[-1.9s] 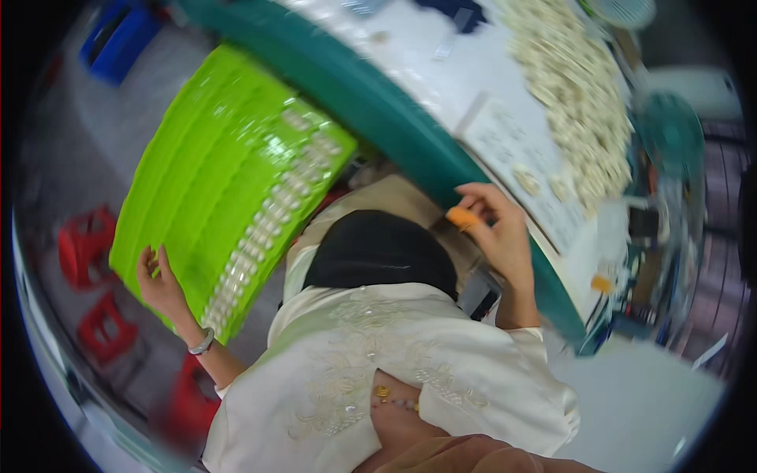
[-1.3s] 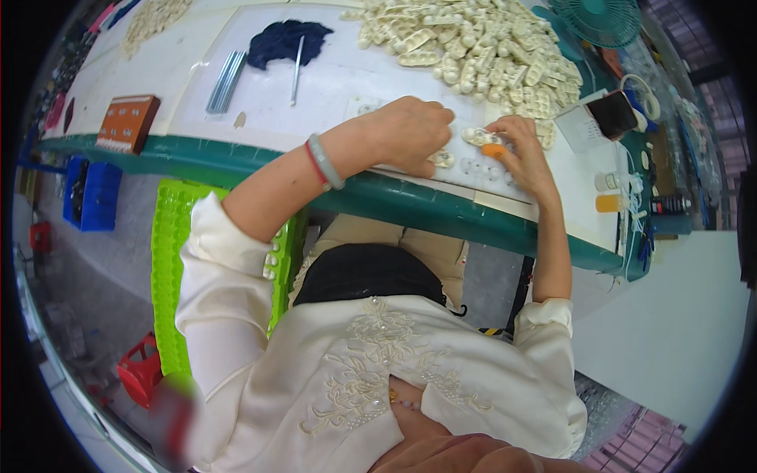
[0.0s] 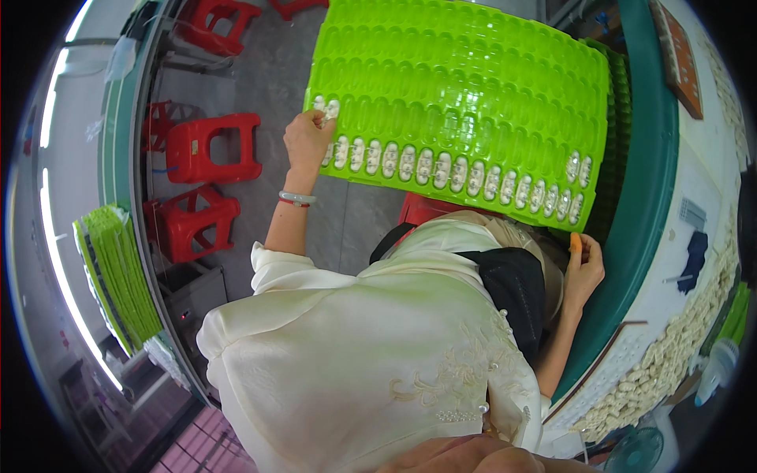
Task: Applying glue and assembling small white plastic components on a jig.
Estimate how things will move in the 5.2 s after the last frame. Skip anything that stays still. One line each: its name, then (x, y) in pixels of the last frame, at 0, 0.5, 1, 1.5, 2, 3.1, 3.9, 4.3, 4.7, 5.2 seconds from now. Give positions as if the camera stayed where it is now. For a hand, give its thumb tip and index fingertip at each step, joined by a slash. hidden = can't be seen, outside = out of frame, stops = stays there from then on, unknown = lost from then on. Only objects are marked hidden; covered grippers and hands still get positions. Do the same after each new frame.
white plastic component: hidden hidden hidden (655, 358) (632, 351) (634, 357) (632, 358) (637, 353) stops
white plastic component: hidden hidden hidden (627, 375) (627, 375) (598, 401) stops
white plastic component: hidden hidden hidden hidden hidden hidden (654, 339) (642, 373) (639, 361) (627, 355)
white plastic component: hidden hidden hidden hidden hidden hidden (648, 359) (630, 392) (603, 381) (601, 382)
left hand: (330, 121)/(319, 116) (426, 56)/(421, 45) (637, 353)/(648, 358) (644, 350)/(654, 358) (624, 335)/(630, 340) (630, 344)/(637, 352) (621, 352)/(633, 356) (640, 357)/(649, 367) (635, 350)/(641, 352) (620, 346)/(628, 345)
right hand: (577, 241)/(582, 237) (568, 366)/(577, 365) (627, 361)/(641, 370) (598, 384)/(616, 383) (602, 382)/(613, 382) (601, 397)/(615, 393) (639, 360)/(651, 353) (616, 391)/(630, 383) (585, 385)/(602, 381) (586, 389)/(600, 390)

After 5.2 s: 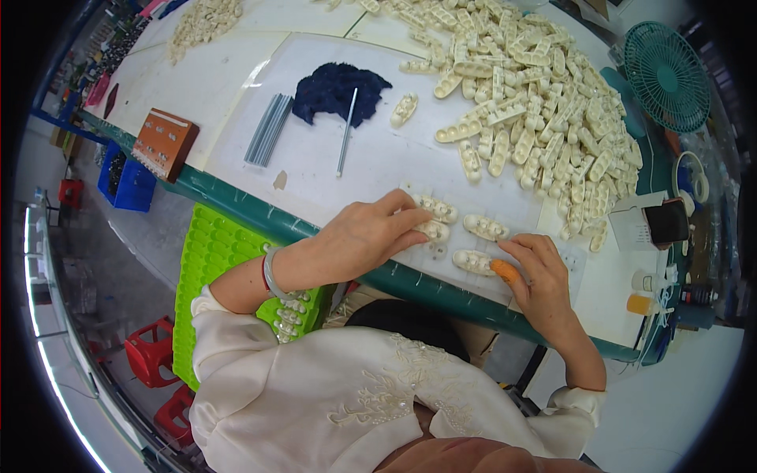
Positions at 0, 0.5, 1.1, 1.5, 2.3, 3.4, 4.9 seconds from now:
white plastic component: hidden hidden hidden hidden hidden (582, 249) (603, 269)
bunch of white plastic components: hidden hidden outside (425, 2) (439, 44) hidden hidden
left hand: (419, 239)/(426, 217) (417, 246)/(417, 225) outside outside (444, 24)/(433, 6) (370, 46)/(369, 46) (550, 302)/(569, 284)
right hand: (498, 268)/(506, 244) (505, 247)/(509, 226) outside outside (456, 16)/(464, 27) (580, 253)/(590, 236) (600, 277)/(602, 256)

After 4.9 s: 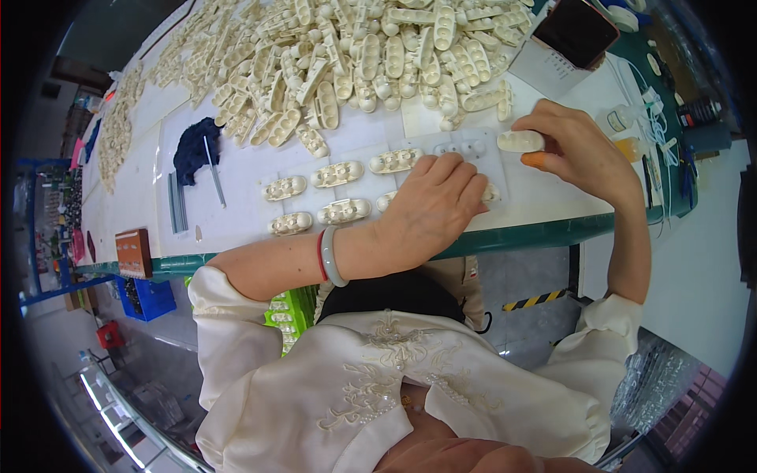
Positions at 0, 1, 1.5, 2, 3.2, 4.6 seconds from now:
white plastic component: (520, 141) (459, 149) stops
white plastic component: (485, 193) (469, 189) (469, 189) (469, 189) (469, 189) hidden
clear glue bottle with green nozzle: (619, 119) (619, 119) (619, 119) (618, 116) (569, 133) (432, 176)
left hand: (475, 212)/(485, 181) (457, 212)/(464, 183) (578, 163)/(589, 109) (609, 140)/(623, 82) (302, 246)/(292, 207) (237, 131)/(235, 123)
right hand: (530, 151)/(516, 126) (514, 156)/(509, 129) (608, 168)/(643, 161) (622, 175)/(659, 179) (596, 154)/(564, 126) (424, 212)/(435, 138)

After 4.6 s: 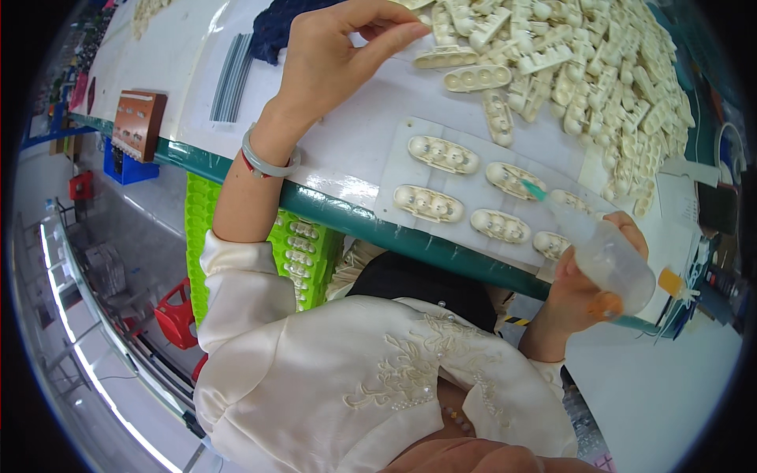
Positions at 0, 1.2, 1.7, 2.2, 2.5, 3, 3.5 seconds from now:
clear glue bottle with green nozzle: (612, 263) (550, 230) (578, 257) (559, 249) (585, 277) (593, 279) (601, 289)
left hand: (406, 32)/(405, 19) (424, 65)/(422, 51) (423, 65)/(420, 51) (419, 61)/(419, 45) (417, 59)/(417, 43) (405, 49)/(402, 33) (398, 46)/(397, 32)
right hand: (611, 307)/(622, 224) (524, 207)/(563, 202) (547, 229)/(587, 223) (534, 230)/(576, 226) (570, 257)/(595, 242) (572, 246)/(604, 253) (583, 252)/(609, 266)

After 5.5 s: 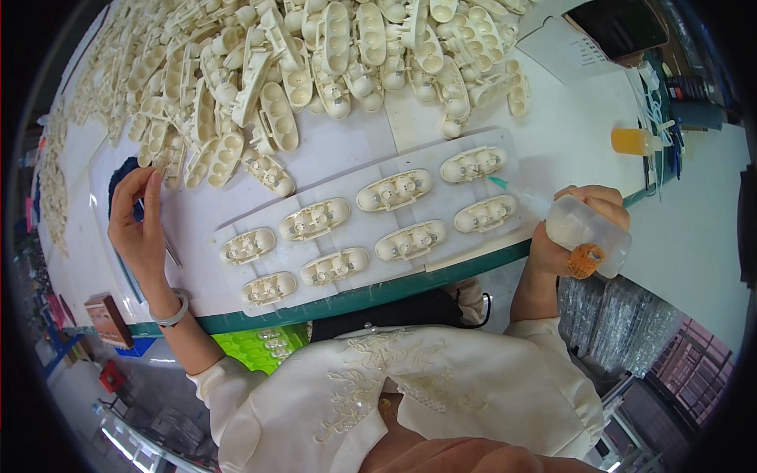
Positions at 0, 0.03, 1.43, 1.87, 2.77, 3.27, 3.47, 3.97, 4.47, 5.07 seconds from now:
clear glue bottle with green nozzle: (587, 234) (587, 235) (374, 361) (372, 329) (468, 320) (464, 318) (492, 307) (532, 297) (529, 293) (553, 282)
left hand: (151, 180)/(148, 173) (151, 180)/(148, 173) (155, 163)/(150, 164) (141, 176)/(136, 175) (135, 198)/(130, 193) (159, 173)/(152, 161) (157, 173)/(152, 162) (158, 172)/(151, 162) (152, 173)/(148, 162) outside
right hand: (573, 233)/(584, 195) (570, 231)/(582, 194) (392, 357)/(396, 325) (366, 328)/(378, 297) (430, 298)/(477, 280) (437, 290)/(480, 280) (457, 297)/(497, 273) (502, 298)/(540, 249) (509, 290)/(537, 258) (505, 263)/(554, 252)

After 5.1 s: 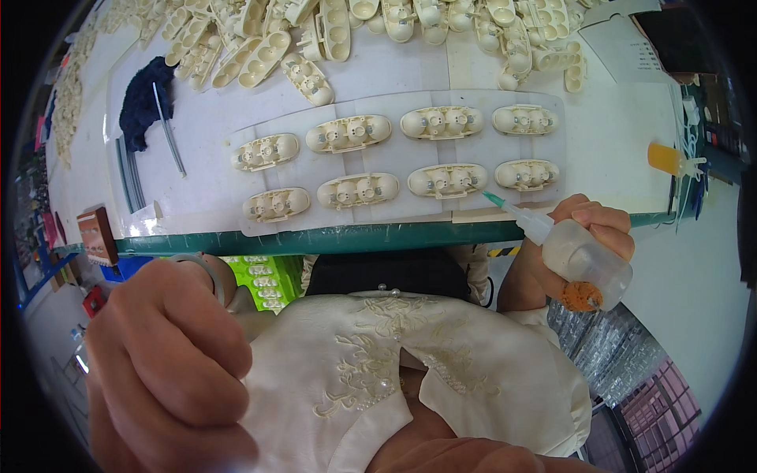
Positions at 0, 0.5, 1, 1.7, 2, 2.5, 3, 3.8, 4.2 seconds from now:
clear glue bottle with green nozzle: (585, 263) (594, 262) (618, 258) (630, 259) (626, 254) (639, 258) (655, 120) (657, 107) (657, 107)
thin gray rod: (169, 130) (169, 130) (169, 130) (169, 130) (169, 130) (169, 130) (169, 130) (123, 151) (398, 300)
left hand: outside/(189, 470) outside/(315, 469) outside outside unknown
right hand: (535, 236)/(589, 234) (574, 259)/(599, 222) (605, 269)/(614, 221) (621, 274)/(629, 226) (613, 261)/(620, 219) (633, 276)/(637, 227) (642, 122)/(668, 124) (635, 197)/(675, 181) (457, 283)/(430, 279)

